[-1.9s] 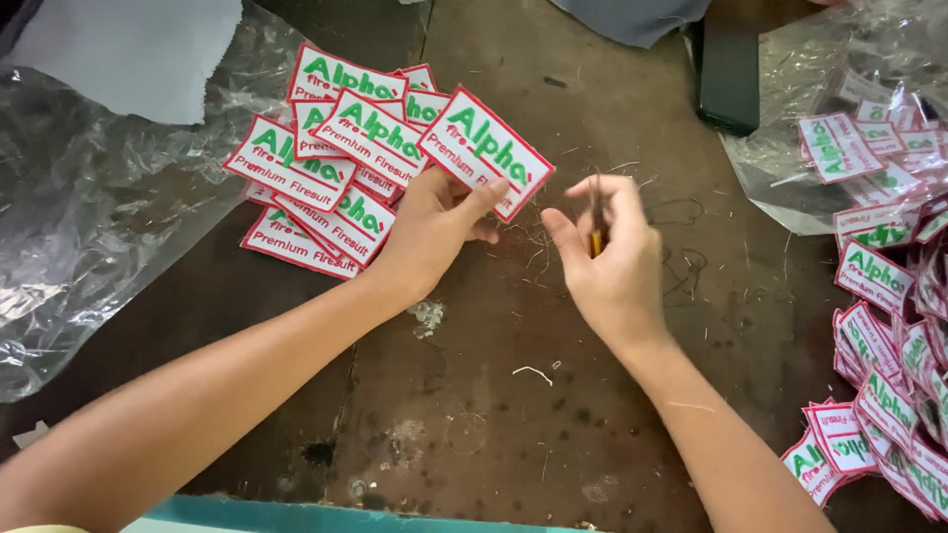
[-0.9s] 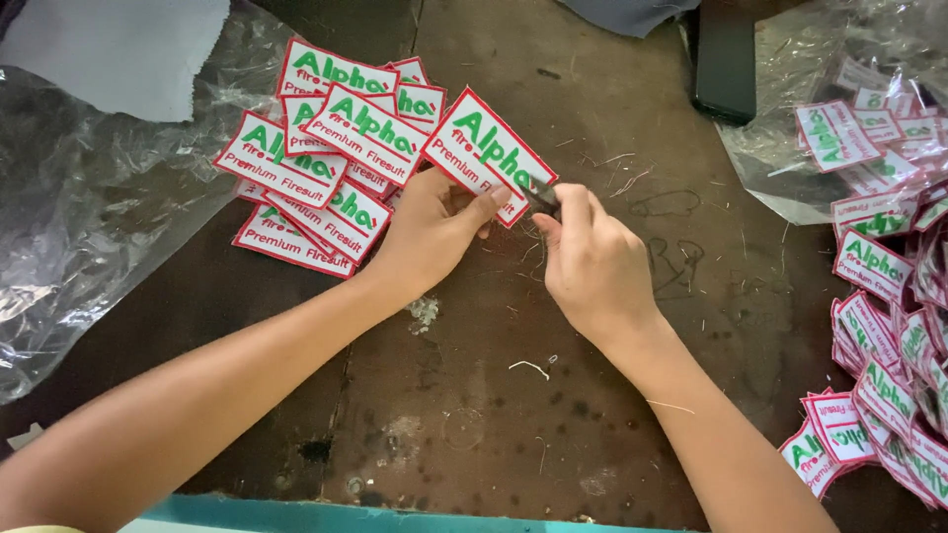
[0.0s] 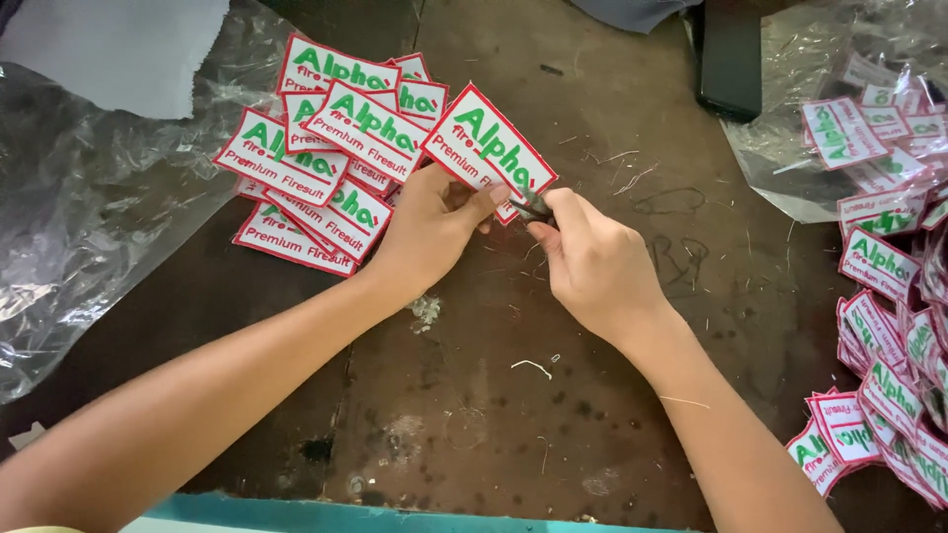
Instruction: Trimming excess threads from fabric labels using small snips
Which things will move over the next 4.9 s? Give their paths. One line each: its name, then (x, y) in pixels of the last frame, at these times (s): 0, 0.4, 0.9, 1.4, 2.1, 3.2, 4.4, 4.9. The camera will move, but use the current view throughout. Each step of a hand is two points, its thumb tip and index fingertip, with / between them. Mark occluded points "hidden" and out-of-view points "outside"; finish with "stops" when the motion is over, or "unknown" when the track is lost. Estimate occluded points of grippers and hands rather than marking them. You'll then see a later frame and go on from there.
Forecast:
red-bordered Alpha fabric label: (489, 152) (485, 146) (490, 153) (488, 150) (478, 140) (476, 146) (478, 173) (477, 156)
small yellow-handled thread snips: (536, 209) (551, 197) (548, 198) (538, 205) (532, 214) (522, 220) (559, 199) (553, 201)
left hand: (497, 189)/(501, 176) (498, 183)/(501, 171) (499, 190)/(505, 185) (495, 190)/(500, 184) (498, 172)/(494, 161) (496, 181)/(490, 174) (507, 200)/(495, 161) (497, 195)/(483, 161)
right hand: (535, 226)/(547, 215) (545, 219)/(568, 201) (541, 216)/(561, 197) (535, 224)/(556, 213) (534, 234)/(550, 220) (531, 237)/(539, 224) (547, 208)/(569, 193) (539, 214)/(564, 197)

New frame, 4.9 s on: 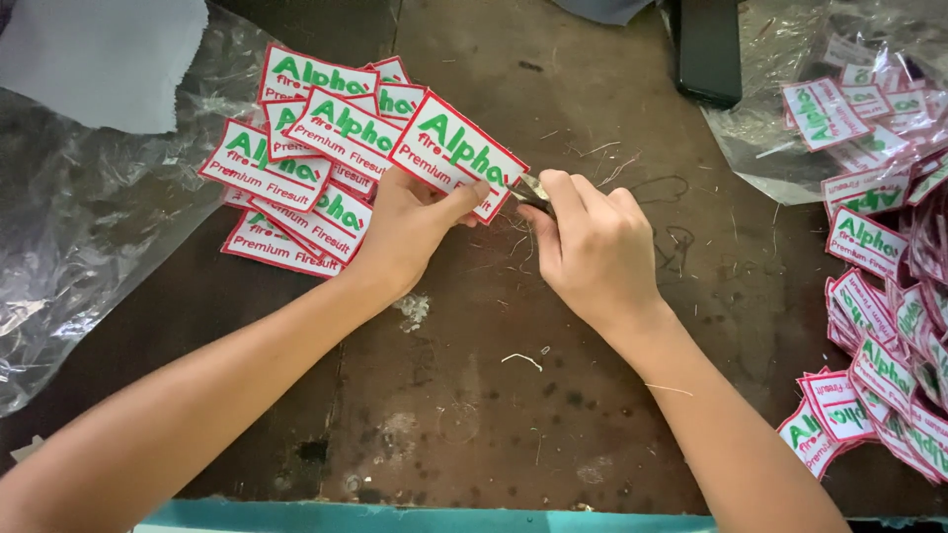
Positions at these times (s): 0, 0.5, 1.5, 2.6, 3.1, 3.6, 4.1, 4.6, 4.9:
red-bordered Alpha fabric label: (459, 155) (458, 154) (453, 171) (442, 168) stops
left hand: (481, 193)/(466, 160) (485, 187)/(467, 155) (484, 204)/(464, 180) (478, 201)/(454, 172) stops
right hand: (521, 209)/(545, 191) (521, 210)/(544, 196) (517, 208)/(529, 216) (512, 213)/(530, 203) (522, 207)/(534, 205) (518, 210)/(537, 205) (522, 206)/(537, 214) (522, 209)/(535, 206) (518, 209)/(535, 206)

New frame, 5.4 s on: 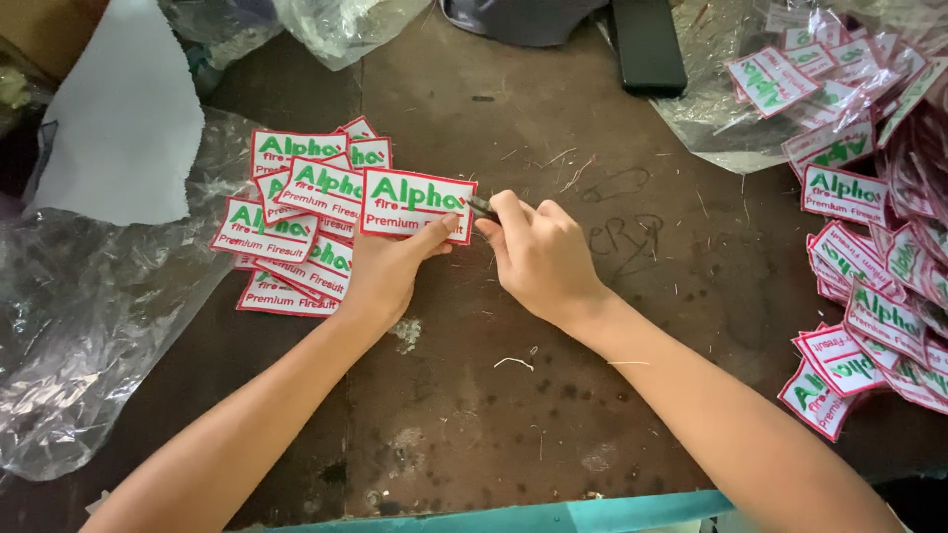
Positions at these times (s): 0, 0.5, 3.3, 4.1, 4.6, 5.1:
red-bordered Alpha fabric label: (419, 206) (425, 208) (360, 213) stops
red-bordered Alpha fabric label: hidden hidden hidden (840, 361) (819, 331) (528, 156)
small yellow-handled thread snips: (483, 207) (492, 204) (511, 212) (516, 216) (490, 221) (565, 196)
left hand: (456, 224)/(428, 196) (461, 225)/(438, 206) (932, 487)/outside (811, 328)/(815, 310) (796, 296)/(821, 287) (530, 212)/(526, 188)
right hand: (478, 225)/(495, 220) (480, 213)/(501, 211) (513, 220)/(520, 218) (509, 219)/(511, 210) (488, 226)/(492, 215) (554, 192)/(553, 200)

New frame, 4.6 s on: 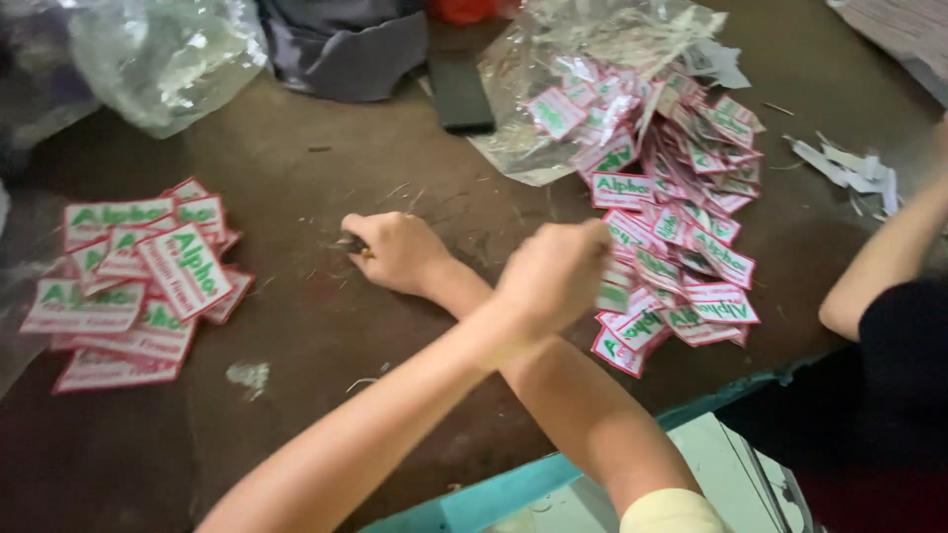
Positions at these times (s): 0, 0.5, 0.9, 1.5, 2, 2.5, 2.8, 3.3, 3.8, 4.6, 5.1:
red-bordered Alpha fabric label: (613, 286) (356, 181) (335, 210) (355, 232) (367, 242) (351, 225) (347, 220) (355, 226) (344, 218) (347, 231) (348, 238)
small yellow-handled thread snips: (354, 246) (414, 213) (416, 224) (415, 220) (409, 221) (412, 201) (378, 220) (385, 192) (368, 228) (360, 222) (355, 229)
left hand: (592, 262)/(609, 252) (363, 227)/(364, 209) (370, 238)/(368, 233) (327, 232)/(346, 236) (344, 246)/(360, 247) (331, 234)/(347, 226) (318, 230)/(339, 218) (328, 235)/(343, 221) (318, 233)/(332, 218) (323, 236)/(342, 231) (328, 247)/(344, 232)
right hand: (353, 250)/(356, 239) (404, 211)/(404, 219) (384, 217)/(378, 220) (379, 214)/(384, 212) (366, 210)/(365, 224) (378, 198)/(403, 175) (380, 237)/(382, 206) (376, 199)/(385, 177) (356, 241)/(370, 219) (358, 234)/(369, 228) (355, 237)/(364, 235)

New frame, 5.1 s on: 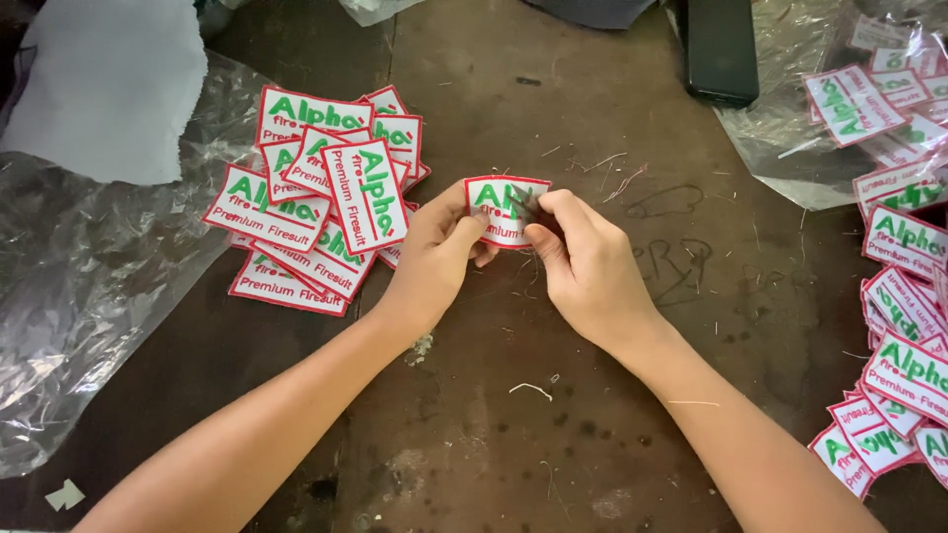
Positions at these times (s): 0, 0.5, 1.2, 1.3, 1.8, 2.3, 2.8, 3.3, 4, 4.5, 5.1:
red-bordered Alpha fabric label: (508, 210) (514, 208) (500, 230) (500, 230) (507, 217) (508, 197) (510, 183) (519, 175) (527, 192) (538, 192) (541, 193)
small yellow-handled thread snips: (532, 210) (548, 201) (539, 220) (539, 220) (561, 195) (671, 167) (631, 183) (536, 197) (534, 208) (568, 192) (667, 155)
left hand: (483, 216)/(503, 200) (482, 213)/(497, 191) (481, 227)/(496, 219) (484, 227)/(495, 219) (483, 218)/(499, 206) (480, 205)/(492, 189) (477, 198)/(499, 182) (479, 196)/(501, 182) (491, 197)/(512, 188) (491, 194)/(505, 183) (497, 201)/(504, 181)
right hand: (532, 223)/(538, 219) (547, 213)/(552, 208) (532, 231)/(539, 212) (534, 231)/(539, 215) (558, 203)/(562, 197) (651, 169)/(683, 139) (617, 191)/(644, 163) (532, 222)/(555, 193) (535, 228)/(547, 205) (562, 205)/(570, 190) (646, 158)/(676, 144)

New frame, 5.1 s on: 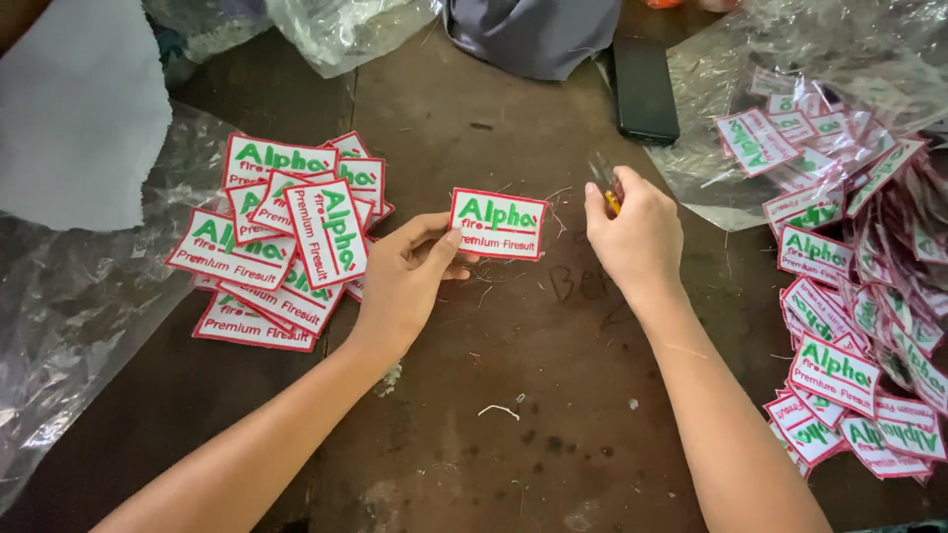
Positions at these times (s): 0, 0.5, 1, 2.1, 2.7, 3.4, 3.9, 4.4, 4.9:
red-bordered Alpha fabric label: (498, 225) (494, 218) (493, 236) (498, 218) (497, 214) (496, 213) (502, 219) (497, 217) (480, 213)
small yellow-handled thread snips: (607, 188) (521, 219) (504, 237) (500, 234) (501, 234) (495, 240) (509, 232) (498, 242) (505, 234)
right hand: (589, 191)/(615, 178) (511, 234)/(533, 222) (496, 250)/(513, 243) (486, 251)/(514, 237) (494, 252)/(512, 238) (492, 261)/(509, 249) (496, 259)/(512, 248) (482, 259)/(514, 249) (489, 253)/(515, 240)

